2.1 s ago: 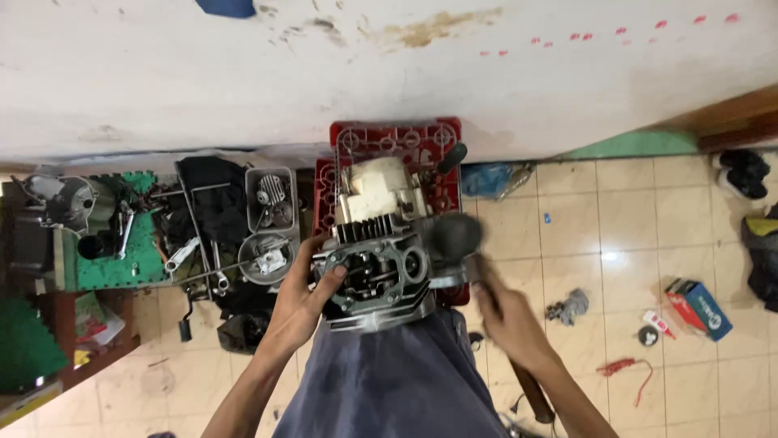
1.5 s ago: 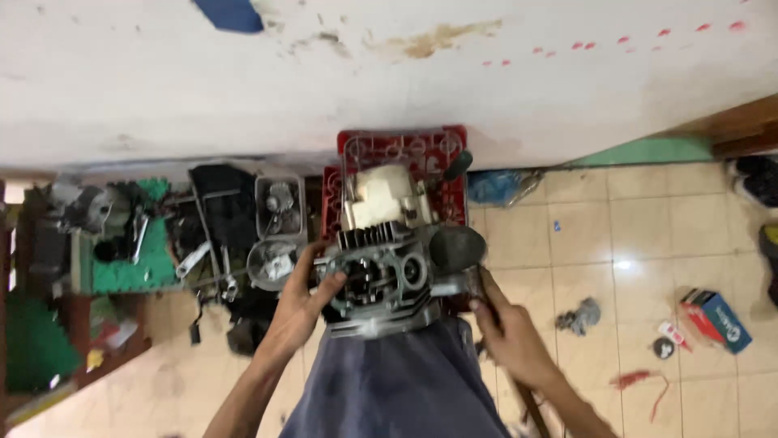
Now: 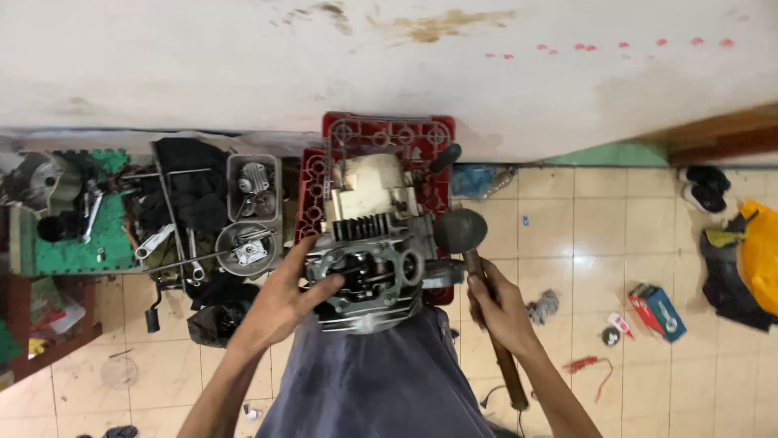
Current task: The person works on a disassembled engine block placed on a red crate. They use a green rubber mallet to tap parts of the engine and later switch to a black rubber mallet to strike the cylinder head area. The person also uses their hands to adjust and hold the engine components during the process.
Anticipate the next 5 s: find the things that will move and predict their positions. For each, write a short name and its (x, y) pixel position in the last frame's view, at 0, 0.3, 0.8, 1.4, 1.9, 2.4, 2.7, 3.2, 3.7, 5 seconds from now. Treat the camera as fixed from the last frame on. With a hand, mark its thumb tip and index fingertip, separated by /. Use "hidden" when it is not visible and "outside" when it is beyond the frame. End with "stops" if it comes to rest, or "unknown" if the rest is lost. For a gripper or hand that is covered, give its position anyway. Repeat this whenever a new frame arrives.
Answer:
black rubber mallet with wooden handle: (473, 262) (464, 269) (474, 263) (484, 262) (451, 161) (420, 170) stops
left hand: (342, 279)/(313, 235) (338, 275)/(325, 235) (329, 274)/(320, 231) (337, 272)/(326, 234) (339, 268)/(320, 230) (287, 295)/(305, 244) (293, 317)/(304, 249) (313, 310)/(302, 250) (349, 330)/(309, 239) (344, 356)/(293, 232)
right hand: (472, 276)/(468, 261) (465, 282)/(466, 278) (471, 279)/(472, 272) (485, 275)/(483, 255) (439, 178)/(452, 159) (431, 186)/(432, 175) (397, 259)/(372, 227) (389, 249)/(376, 234) (386, 323)/(395, 222) (399, 334)/(397, 219)

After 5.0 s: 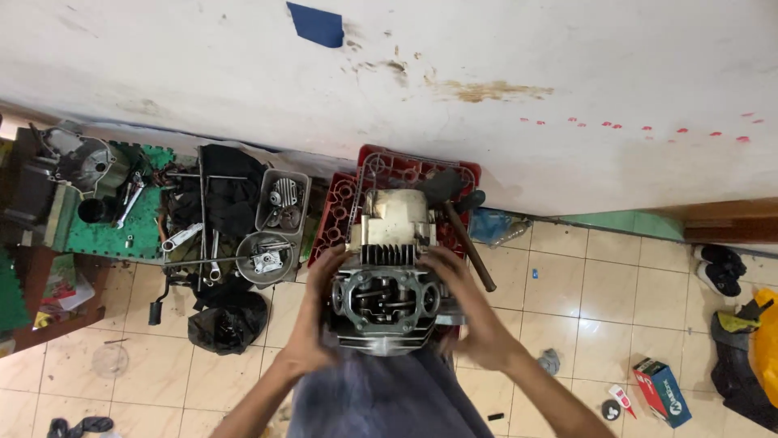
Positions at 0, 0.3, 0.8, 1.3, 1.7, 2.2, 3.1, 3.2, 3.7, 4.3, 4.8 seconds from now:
finned metal cylinder head: (385, 305) (389, 303) (384, 302) (383, 300) (380, 302) (388, 302) (377, 308) (378, 311) (385, 313) (377, 308) (368, 307)
left hand: (362, 381)/(333, 255) (360, 320)/(332, 262) (373, 330)/(347, 262) (374, 324)/(349, 265) (371, 324)/(352, 263) (248, 278)/(268, 207) (300, 286)/(342, 256) (309, 294)/(350, 265) (339, 309)/(352, 274) (312, 302)/(337, 262) (326, 318)/(331, 291)
right hand: (416, 369)/(429, 258) (405, 281)/(427, 241) (398, 274)/(413, 237) (395, 267)/(391, 266) (393, 267)/(390, 267) (434, 248)/(420, 244) (446, 281)/(411, 262) (431, 289)/(412, 261) (432, 290)/(421, 275) (434, 285)/(421, 265) (389, 364)/(384, 280)

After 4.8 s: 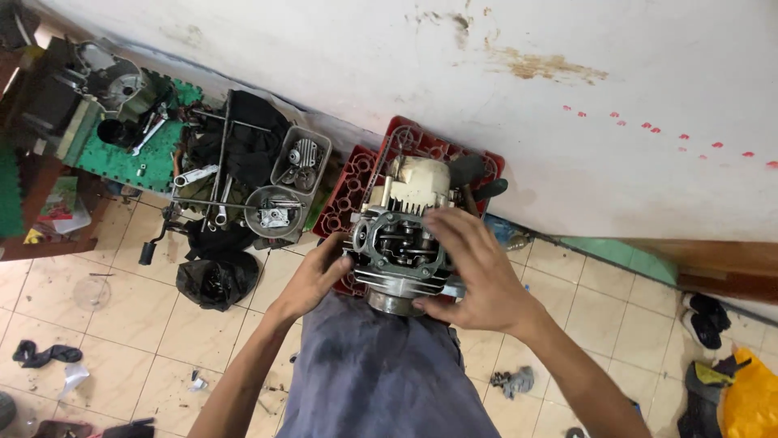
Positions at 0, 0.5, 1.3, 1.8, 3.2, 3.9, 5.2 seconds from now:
left hand: (352, 259)/(356, 239) (350, 250)/(357, 242) (282, 240)/(327, 169) (319, 221)/(331, 204) (359, 283)/(363, 287) (352, 284)/(355, 279) (341, 283)/(349, 283)
right hand: (416, 305)/(434, 213) (408, 296)/(391, 260) (518, 257)/(480, 202) (484, 284)/(481, 283) (377, 307)/(372, 296) (415, 311)/(409, 321) (341, 332)/(344, 321)

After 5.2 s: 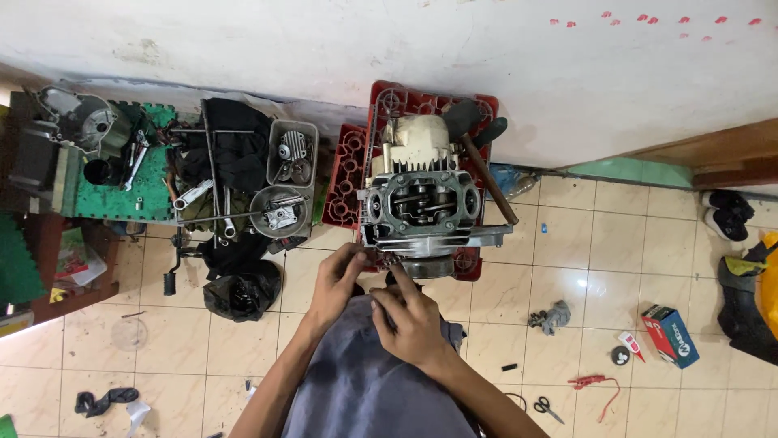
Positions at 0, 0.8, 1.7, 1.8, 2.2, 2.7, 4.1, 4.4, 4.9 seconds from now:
left hand: (363, 257)/(371, 256) (390, 278)/(383, 263) (400, 263)/(387, 265) (399, 263)/(385, 267) (380, 256)/(369, 254) (373, 206)/(356, 187) (402, 259)/(385, 250) (397, 268)/(384, 253) (382, 268)/(373, 251)
right hand: (374, 302)/(375, 291) (387, 329)/(379, 320) (431, 274)/(424, 271) (432, 273)/(425, 270) (451, 265)/(444, 260) (478, 193)/(470, 162) (451, 222)/(456, 168) (446, 221)/(456, 163) (449, 220)/(459, 162)

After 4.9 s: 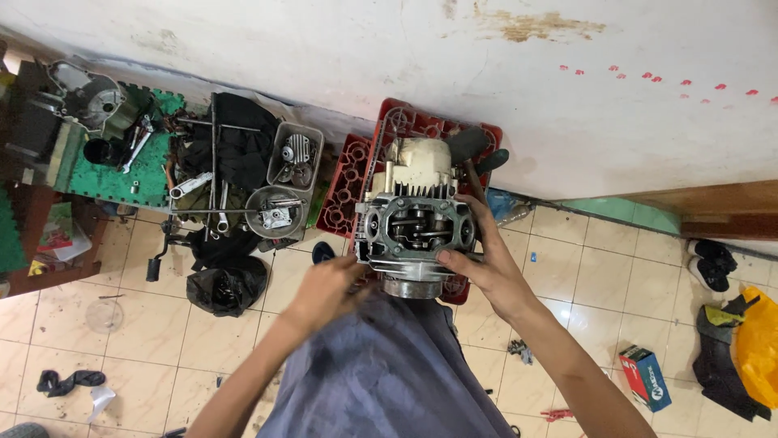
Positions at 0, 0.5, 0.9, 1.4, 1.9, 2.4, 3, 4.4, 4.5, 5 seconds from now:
black rubber mallet with wooden handle: (472, 172) (472, 172) (472, 172) (472, 172) (472, 172) (472, 172) (472, 172) (473, 177) (471, 173) (493, 171)
left hand: (371, 287)/(363, 269) (400, 245)/(375, 190) (404, 248)/(376, 188) (403, 248)/(374, 190) (410, 248)/(385, 192) (388, 220)/(379, 194) (383, 182)/(400, 160) (366, 284)/(354, 280) (350, 292)/(337, 275) (378, 281)/(380, 206)
right hand: (442, 254)/(458, 196) (442, 256)/(457, 195) (441, 247)/(462, 194) (440, 251)/(455, 197) (447, 246)/(458, 193) (469, 230)/(466, 198) (460, 166)/(438, 174) (471, 207)/(490, 185) (468, 207)/(484, 187) (488, 198)/(492, 205)

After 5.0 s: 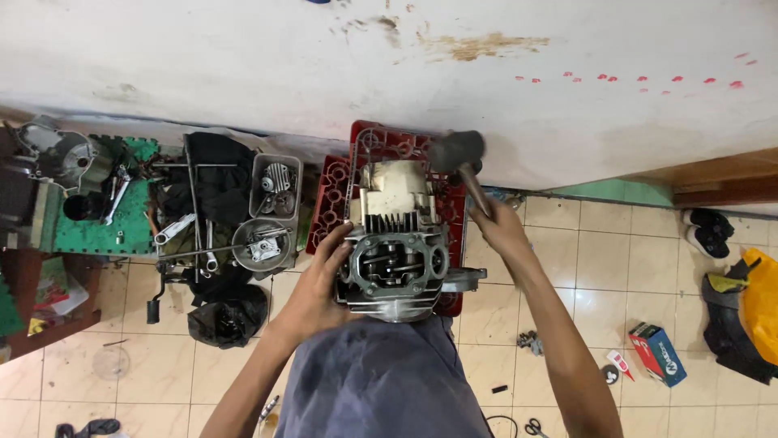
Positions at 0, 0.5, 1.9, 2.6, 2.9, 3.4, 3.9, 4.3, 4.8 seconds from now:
black rubber mallet with wooden handle: (470, 183) (488, 264) (525, 257) (470, 172) (453, 180) (453, 187) stops
finned metal cylinder head: (393, 271) (398, 271) (407, 264) (394, 273) stops
left hand: (364, 313)/(354, 241) (377, 328)/(351, 226) (387, 320)/(357, 246) (381, 317)/(355, 250) (383, 315)/(359, 253) (384, 318)/(358, 253) (382, 321)/(355, 254) stops
right hand: (470, 210)/(475, 215) (488, 298)/(475, 298) (520, 297)/(520, 275) (474, 199)/(480, 186) (456, 202)/(461, 193) (431, 329)/(430, 224) (426, 323)/(436, 223) (426, 324)/(439, 218) (428, 327)/(444, 212)

